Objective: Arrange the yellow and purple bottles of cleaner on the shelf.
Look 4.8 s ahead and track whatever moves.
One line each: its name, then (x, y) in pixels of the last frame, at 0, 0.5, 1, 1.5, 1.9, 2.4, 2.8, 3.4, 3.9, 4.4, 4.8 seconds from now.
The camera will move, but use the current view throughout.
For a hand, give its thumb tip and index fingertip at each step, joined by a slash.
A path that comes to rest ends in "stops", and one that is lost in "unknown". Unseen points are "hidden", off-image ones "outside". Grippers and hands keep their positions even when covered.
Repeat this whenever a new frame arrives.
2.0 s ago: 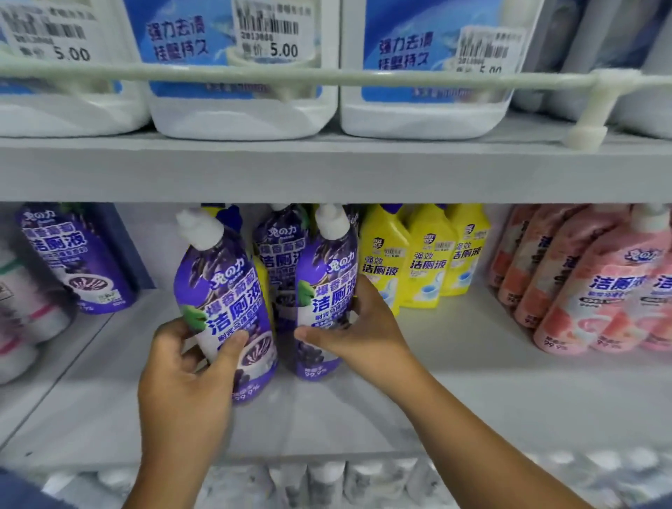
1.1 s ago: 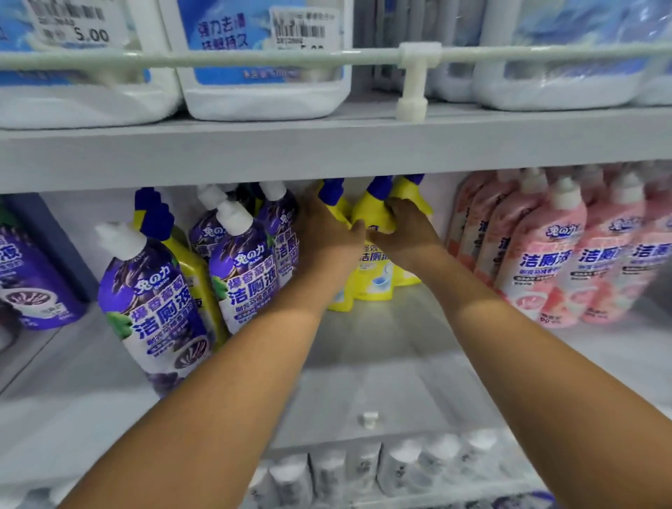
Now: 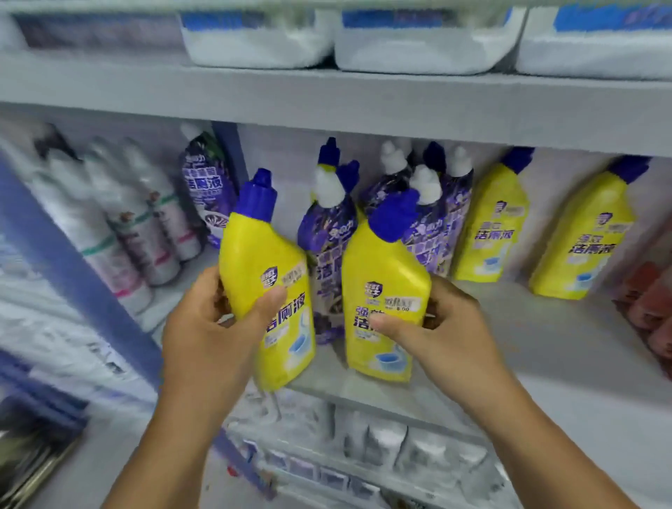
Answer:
purple cleaner bottle: (328, 257) (328, 257) (328, 257) (328, 257) (328, 257) (328, 257) (328, 257) (328, 257) (328, 257) (365, 269) (492, 258)
purple cleaner bottle: (425, 231) (425, 231) (425, 231) (425, 231) (425, 231) (425, 231) (425, 231) (425, 231) (425, 231) (441, 263) (585, 263)
yellow cleaner bottle: (268, 289) (186, 248) (195, 211) stops
yellow cleaner bottle: (384, 294) (249, 262) (279, 260) stops
yellow cleaner bottle: (494, 220) (494, 220) (494, 220) (494, 220) (495, 238) (423, 315) (190, 304) (187, 261) (198, 274) stops
yellow cleaner bottle: (586, 233) (586, 233) (586, 233) (586, 233) (571, 251) (507, 282) (312, 301) (260, 280) (252, 290) stops
left hand: (280, 292)/(266, 275) (200, 245)/(187, 242) (230, 283)/(206, 264) (541, 239)/(521, 214) (510, 233)/(473, 223) (437, 332)/(425, 316) (203, 314)/(179, 301) (201, 286)/(163, 272) (366, 295)/(301, 252) (384, 290)/(361, 267) (504, 279)/(484, 255)
right hand: (371, 323)/(382, 294) (233, 280)/(252, 267) (250, 337)/(277, 287) (580, 240)/(607, 228) (560, 250)/(568, 248) (500, 318)/(509, 297) (296, 338)/(307, 314) (246, 331)/(267, 313) (410, 275)/(440, 248) (431, 293)/(448, 261) (568, 280)/(583, 255)

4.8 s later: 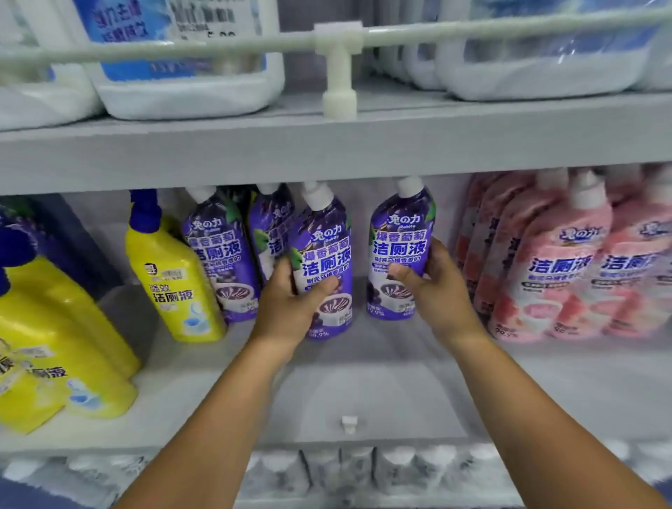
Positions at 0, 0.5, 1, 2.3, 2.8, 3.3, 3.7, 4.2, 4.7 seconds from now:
purple cleaner bottle: (320, 264) (349, 231) (352, 227) (356, 196) stops
purple cleaner bottle: (400, 252) (404, 226) (405, 224) (396, 200) stops
purple cleaner bottle: (220, 257) (220, 257) (220, 257) (235, 257) (260, 274) (351, 239) (351, 235) stops
purple cleaner bottle: (273, 231) (273, 231) (273, 231) (287, 249) (334, 252) (424, 238) (414, 233) (411, 227) (413, 238)
left hand: (335, 282)/(318, 263) (356, 250)/(341, 231) (355, 245)/(347, 229) (255, 239)/(226, 217) (282, 255)/(256, 215) (364, 222)/(352, 193) (352, 250)/(334, 226) (351, 246)/(341, 219) (212, 348)/(186, 330)
right hand: (392, 270)/(401, 245) (396, 241)/(405, 223) (399, 235)/(415, 216) (262, 226)/(288, 188) (327, 256)/(337, 224) (421, 231)/(426, 210) (417, 249)/(428, 225) (411, 239)/(420, 219) (327, 286)/(336, 275)

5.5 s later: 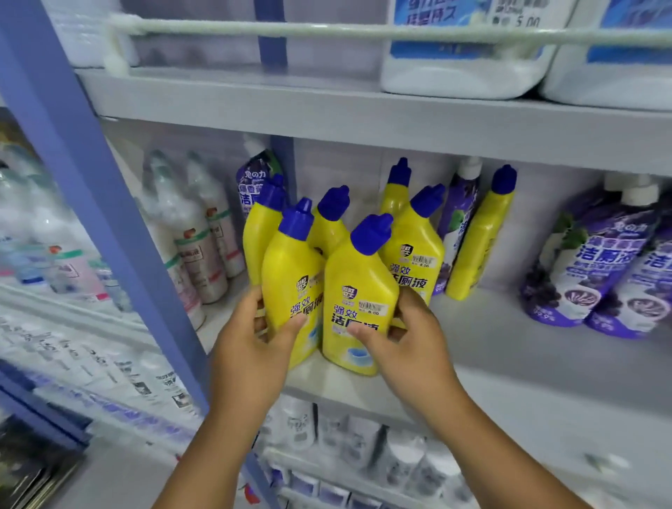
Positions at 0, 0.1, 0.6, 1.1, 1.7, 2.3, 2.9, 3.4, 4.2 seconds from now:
purple cleaner bottle: (255, 180) (255, 180) (255, 180) (255, 180) (255, 180) (265, 200) (255, 235) (400, 311) (634, 305)
yellow cleaner bottle: (262, 231) (262, 231) (262, 231) (276, 260) (299, 264) (322, 264) stops
yellow cleaner bottle: (331, 222) (331, 222) (331, 222) (331, 222) (353, 245) (364, 244) (326, 197) stops
yellow cleaner bottle: (293, 285) (321, 294) (403, 275) (392, 287) stops
yellow cleaner bottle: (359, 299) (408, 299) (477, 272) (467, 286) (467, 286) (467, 286) (467, 286) (467, 286) (471, 270)
left hand: (304, 314)/(285, 293) (329, 321)/(312, 294) (405, 303)/(381, 276) (282, 268)/(250, 253) (305, 279)/(286, 266) (278, 175)/(250, 167) (279, 224)/(241, 203) (428, 315)/(399, 265) (506, 226)/(469, 206)
right hand: (348, 326)/(368, 301) (394, 322)/(415, 298) (465, 287)/(478, 276) (347, 218)/(355, 184) (354, 195)/(364, 187) (362, 191)/(365, 169) (386, 247)/(401, 206) (449, 325)/(438, 298) (623, 330)/(645, 294)

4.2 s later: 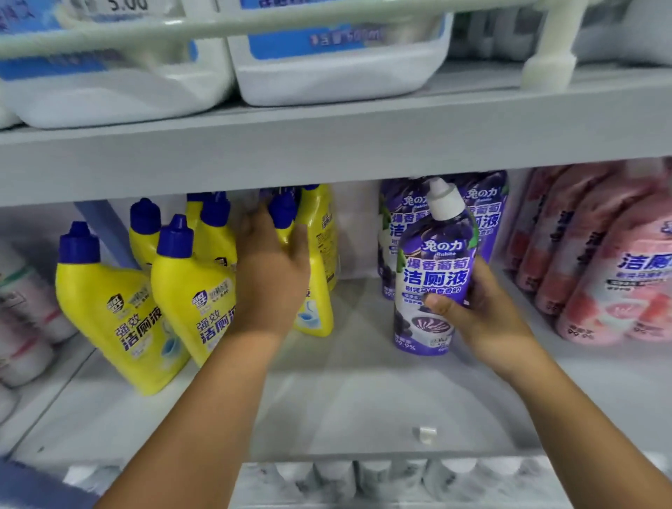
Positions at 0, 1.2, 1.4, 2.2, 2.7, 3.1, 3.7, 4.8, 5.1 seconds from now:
purple cleaner bottle: (433, 273) (433, 270) (432, 271) (458, 269) (495, 252) (482, 241) (480, 243) (477, 239) (475, 240)
purple cleaner bottle: hidden (283, 235) (285, 233) (379, 276) (411, 254) (404, 245) (406, 246) (409, 247) (414, 246)
yellow cleaner bottle: (299, 273) (240, 264) stops
yellow cleaner bottle: (320, 233) (320, 233) (320, 233) (320, 233) (320, 233) (320, 233) (364, 217) (302, 235) (302, 235)
left hand: (299, 225)/(271, 211) (288, 197)/(266, 189) (292, 204)/(270, 194) (388, 256)/(365, 220) (416, 261)/(397, 229) (414, 277)/(405, 249) (374, 255)/(342, 222) (358, 194)/(382, 207) (378, 209)/(414, 223)
right hand: (423, 300)/(433, 261) (423, 295)/(435, 258) (422, 294)/(436, 255) (448, 297)/(463, 259) (487, 269)/(496, 240) (476, 288)/(494, 261) (473, 290)/(489, 264) (526, 183)/(476, 200) (515, 191)/(464, 207)

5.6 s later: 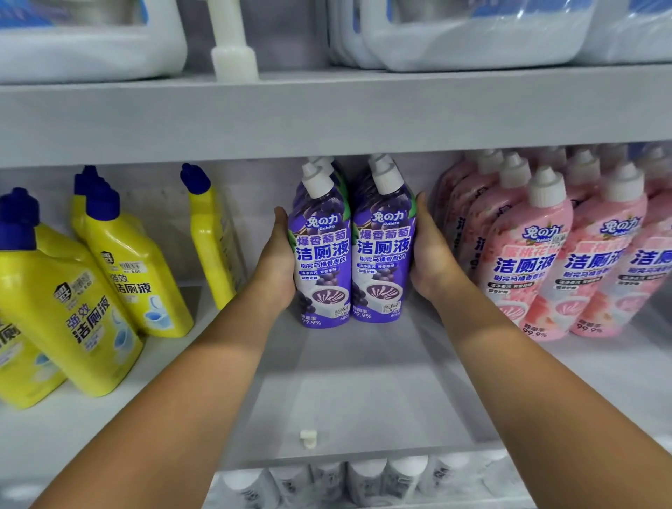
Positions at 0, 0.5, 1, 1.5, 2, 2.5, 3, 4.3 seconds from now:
yellow cleaner bottle: (65, 315) (65, 315) (65, 315) (65, 315) (65, 315) (61, 304) (93, 306) (163, 251)
yellow cleaner bottle: (213, 237) (213, 237) (213, 237) (213, 237) (213, 237) (207, 243) (200, 252) (208, 248)
left hand: (283, 209)/(323, 222) (281, 211)/(325, 222) (276, 213)/(316, 227) (286, 213)/(324, 226) (213, 273)/(212, 264) (56, 312)/(4, 292) (78, 330)/(70, 302) (175, 269)/(160, 251)
right hand: (417, 195)/(372, 209) (421, 192)/(374, 207) (422, 196)/(376, 209) (417, 195)/(377, 214) (386, 282)/(390, 271) (180, 230)/(215, 201) (200, 256)/(208, 245) (239, 278)/(253, 262)

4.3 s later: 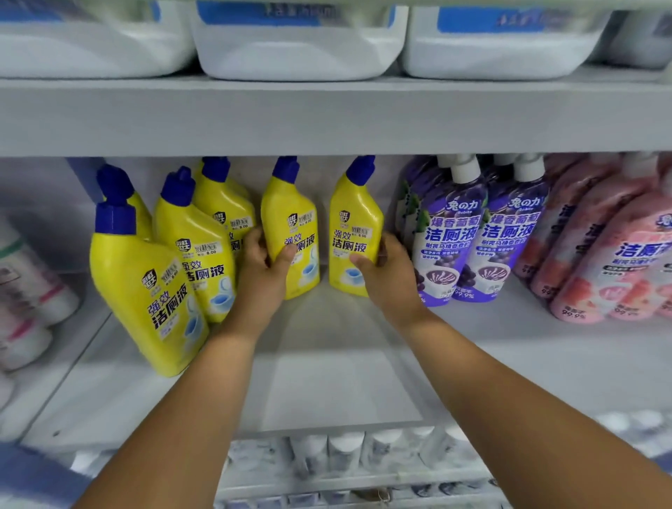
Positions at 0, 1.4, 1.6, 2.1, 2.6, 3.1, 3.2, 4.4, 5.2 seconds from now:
yellow cleaner bottle: (149, 296) (149, 296) (149, 296) (143, 292) (228, 274) (287, 237) (291, 235) (300, 230) (300, 230)
yellow cleaner bottle: (126, 202) (126, 202) (126, 202) (126, 202) (126, 202) (126, 202) (126, 202) (126, 202) (153, 249)
yellow cleaner bottle: (291, 231) (297, 216) (243, 208) stops
yellow cleaner bottle: (228, 210) (228, 210) (228, 210) (228, 210) (228, 210) (228, 210) (228, 210) (228, 210) (198, 236)
yellow cleaner bottle: (196, 250) (196, 250) (196, 250) (201, 253) (306, 239) (357, 231) stops
yellow cleaner bottle: (355, 229) (343, 214) (319, 202) stops
left hand: (290, 249)/(276, 231) (293, 253)/(282, 242) (216, 305)/(218, 295) (167, 324)/(142, 309) (235, 306)/(223, 284) (286, 257)/(281, 239) (288, 256)/(281, 236) (248, 266)/(239, 258) (171, 273)/(145, 235)
right hand: (350, 259)/(361, 244) (359, 239)/(362, 236) (320, 265)/(326, 256) (206, 279)/(218, 257) (314, 260)/(315, 239) (365, 253)/(367, 237) (363, 251)/(368, 234) (347, 254)/(365, 258) (201, 254)/(240, 234)

